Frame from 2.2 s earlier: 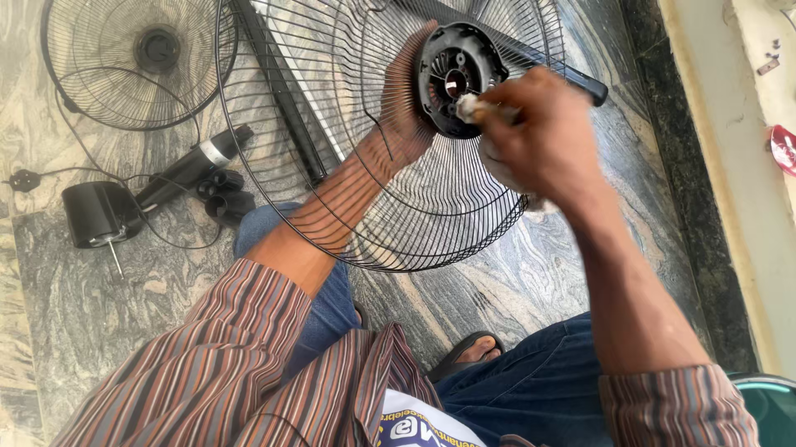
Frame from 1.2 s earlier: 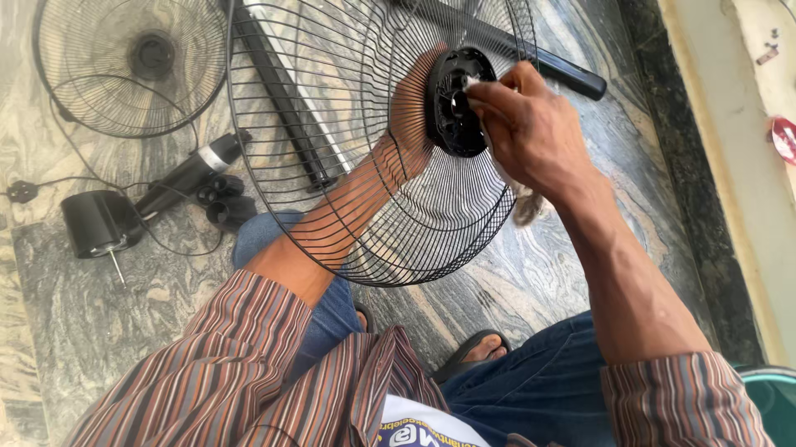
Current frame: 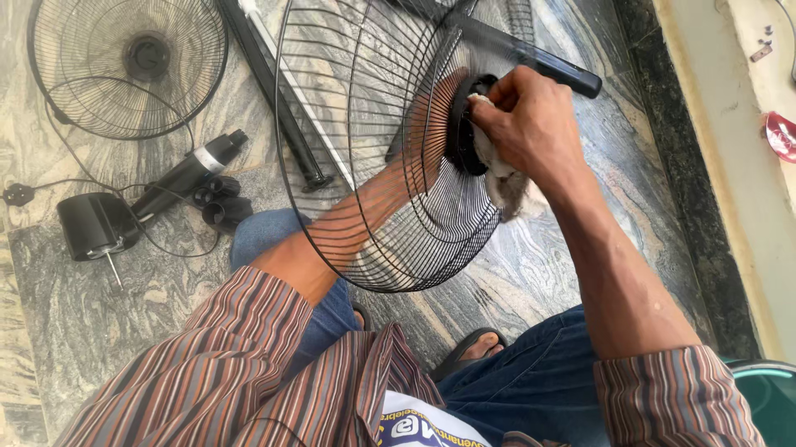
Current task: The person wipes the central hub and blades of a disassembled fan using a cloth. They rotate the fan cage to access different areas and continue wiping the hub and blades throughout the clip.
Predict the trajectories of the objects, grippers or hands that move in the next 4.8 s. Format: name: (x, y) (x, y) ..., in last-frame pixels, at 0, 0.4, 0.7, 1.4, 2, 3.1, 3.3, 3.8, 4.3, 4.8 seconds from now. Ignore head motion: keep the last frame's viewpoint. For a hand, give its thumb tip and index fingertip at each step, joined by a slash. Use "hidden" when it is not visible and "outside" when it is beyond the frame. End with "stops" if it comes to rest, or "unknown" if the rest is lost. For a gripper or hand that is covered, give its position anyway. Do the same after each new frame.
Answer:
black wire fan cage with plastic hub: (410, 124) (407, 122) (411, 128) (411, 127) (374, 108) (400, 122) (404, 124) (376, 109) (390, 115) (374, 101)
dirty white cloth: (500, 168) (497, 154) (566, 155) (509, 179) (522, 161) (505, 148) (506, 160) (491, 117) (495, 136) (508, 119)
left hand: (457, 103)/(464, 85) (450, 90)/(466, 87) (448, 75)/(469, 78) (447, 86)/(464, 90) (409, 41)/(437, 47) (450, 78)/(472, 86) (453, 83)/(473, 91) (417, 42)/(441, 50) (428, 65)/(451, 71) (402, 28)/(429, 30)
right hand: (480, 101)/(501, 104) (503, 75)/(510, 87) (484, 63)/(492, 66) (456, 108)/(455, 91) (509, 117)/(497, 107) (488, 67)/(510, 63) (500, 78)/(512, 77) (466, 109)/(486, 88) (491, 102)/(485, 87) (515, 63)/(509, 48)

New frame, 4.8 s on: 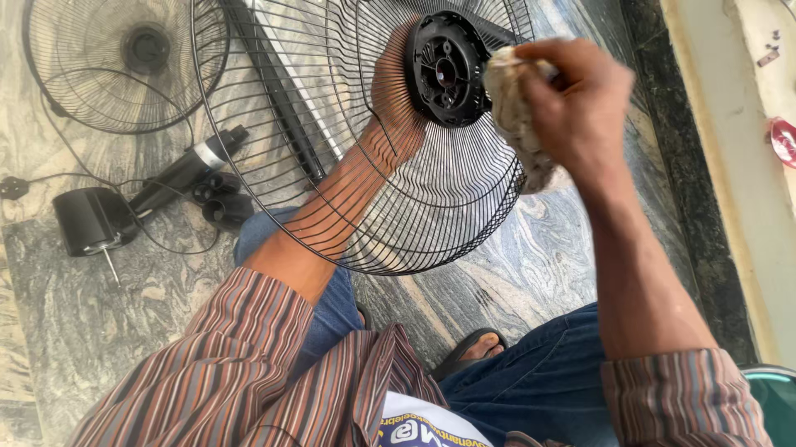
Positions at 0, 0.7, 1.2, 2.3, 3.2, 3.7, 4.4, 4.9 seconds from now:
black wire fan cage with plastic hub: (379, 97) (397, 116) (392, 100) (387, 102) (395, 99) (400, 107) (420, 131) (425, 136)
dirty white cloth: (516, 118) (517, 180) (530, 161) (479, 105) (481, 121) (589, 45) (458, 50) (558, 59)
left hand: (409, 23)/(437, 26) (444, 60)/(470, 71) (427, 47)/(451, 49) (431, 56)/(453, 57) (450, 77)/(461, 68) (420, 48)/(448, 45) (465, 112)/(481, 105) (476, 120)/(496, 97)
right hand: (524, 61)/(518, 45) (513, 93)/(516, 78) (518, 113)/(507, 106) (462, 108)/(470, 88) (463, 106)/(461, 81) outside (465, 134)/(455, 79) (564, 40)/(583, 23)

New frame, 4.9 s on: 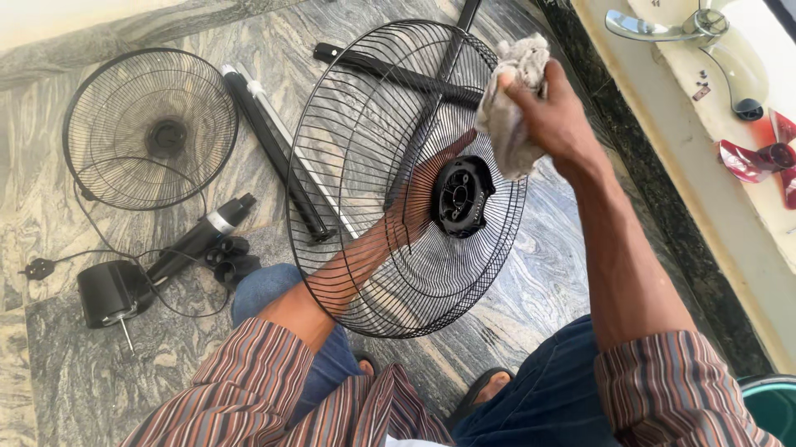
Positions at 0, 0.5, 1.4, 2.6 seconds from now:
black wire fan cage with plastic hub: (410, 180) (398, 183) (357, 147) (461, 153)
dirty white cloth: (512, 106) (437, 32) hidden (353, 146)
left hand: (452, 161)/(467, 141) (439, 150)/(460, 135) (359, 111)/(381, 101) (466, 125)/(498, 120)
right hand: (513, 90)/(528, 76) (449, 87)/(453, 58) unknown

